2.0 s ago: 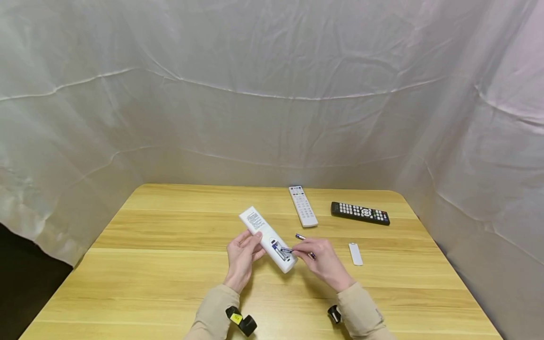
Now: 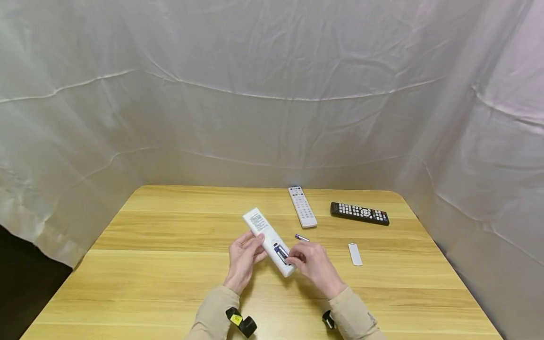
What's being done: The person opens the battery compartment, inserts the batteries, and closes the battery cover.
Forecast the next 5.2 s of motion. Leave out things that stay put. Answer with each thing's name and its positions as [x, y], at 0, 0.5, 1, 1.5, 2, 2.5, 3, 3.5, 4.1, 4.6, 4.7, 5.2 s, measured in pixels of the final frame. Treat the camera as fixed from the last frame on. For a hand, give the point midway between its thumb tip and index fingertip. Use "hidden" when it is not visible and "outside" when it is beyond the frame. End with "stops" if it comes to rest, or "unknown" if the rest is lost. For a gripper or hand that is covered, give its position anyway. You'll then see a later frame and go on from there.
right hand: [288, 260] [290, 261] [292, 260] [294, 261] [295, 262] [294, 261] [297, 253] [313, 244] [339, 241] [347, 243] [348, 243] [349, 247]

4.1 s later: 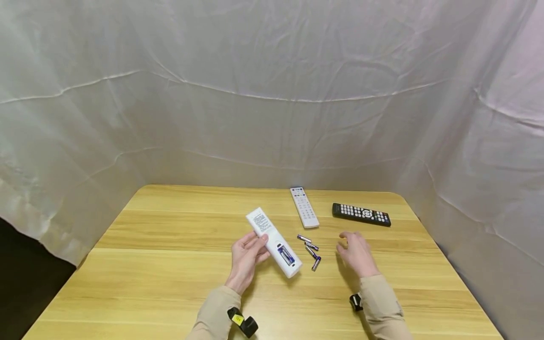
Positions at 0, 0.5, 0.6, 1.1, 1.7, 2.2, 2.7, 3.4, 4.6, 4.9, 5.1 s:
white battery cover: hidden hidden hidden [351, 248] [351, 248] [350, 245] [342, 242] [325, 240] [299, 244] [293, 248] [291, 250]
right hand: [341, 242] [349, 243] [350, 244] [351, 247] [353, 249] [350, 244] [340, 240] [324, 240] [298, 245] [293, 248] [291, 250]

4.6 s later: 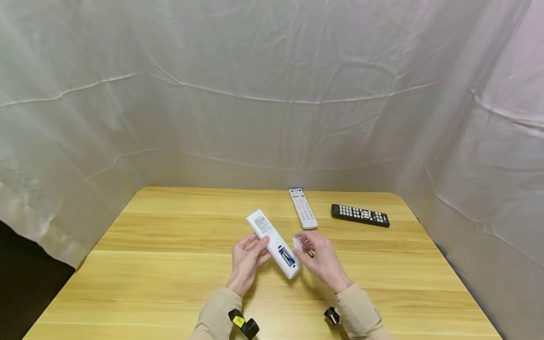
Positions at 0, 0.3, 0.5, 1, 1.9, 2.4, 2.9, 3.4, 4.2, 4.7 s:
white remote control: [274, 244] [274, 244] [274, 244] [276, 245] [276, 244] [276, 243] [275, 243] [275, 241] [260, 238] [242, 226]
white battery cover: [298, 245] [291, 249] [289, 251] [289, 255] [288, 257] [287, 257] [286, 256] [289, 256] hidden hidden
left hand: [267, 237] [268, 237] [269, 237] [271, 237] [270, 236] [270, 235] [271, 236] [270, 234] [260, 225] [244, 212]
right hand: [296, 246] [291, 248] [289, 250] [286, 254] [286, 255] [285, 254] [286, 253] [288, 249] stops

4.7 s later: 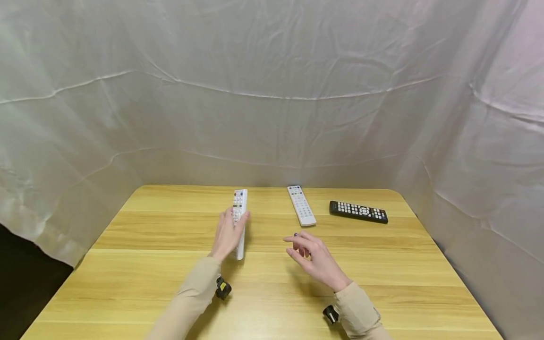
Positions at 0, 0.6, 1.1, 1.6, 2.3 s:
white remote control: [240, 224] [227, 218] [215, 212] [213, 214] [211, 216]
left hand: [242, 209] [227, 210] [218, 210] [216, 212] [240, 206]
right hand: [286, 246] [287, 246] [288, 247] [291, 246] [305, 237]

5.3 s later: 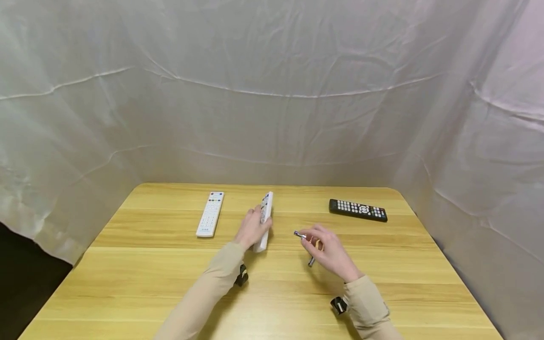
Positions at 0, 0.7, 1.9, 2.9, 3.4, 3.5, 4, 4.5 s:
white remote control: [264, 222] [261, 223] [272, 235] [272, 239] [275, 240] stops
white battery cover: hidden [264, 239] [279, 252] [280, 254] stops
left hand: [268, 212] [261, 211] [269, 226] [269, 229] [272, 231] stops
right hand: [301, 238] [293, 245] [285, 246] [279, 250] stops

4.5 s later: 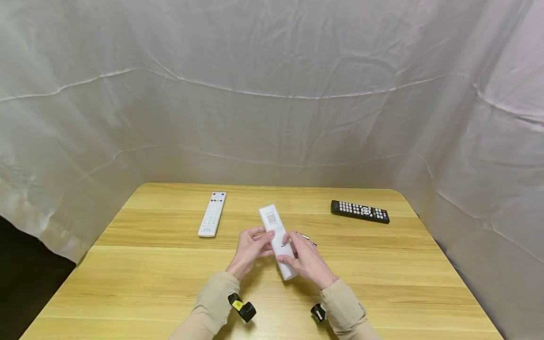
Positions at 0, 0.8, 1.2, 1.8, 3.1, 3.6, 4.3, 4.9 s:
white battery cover: [286, 255] [286, 255] [287, 255] [286, 254] [289, 244] [313, 239] [335, 245] [340, 251]
right hand: [283, 252] [283, 252] [284, 252] [284, 251] [286, 244] [310, 237] [334, 245] [338, 249]

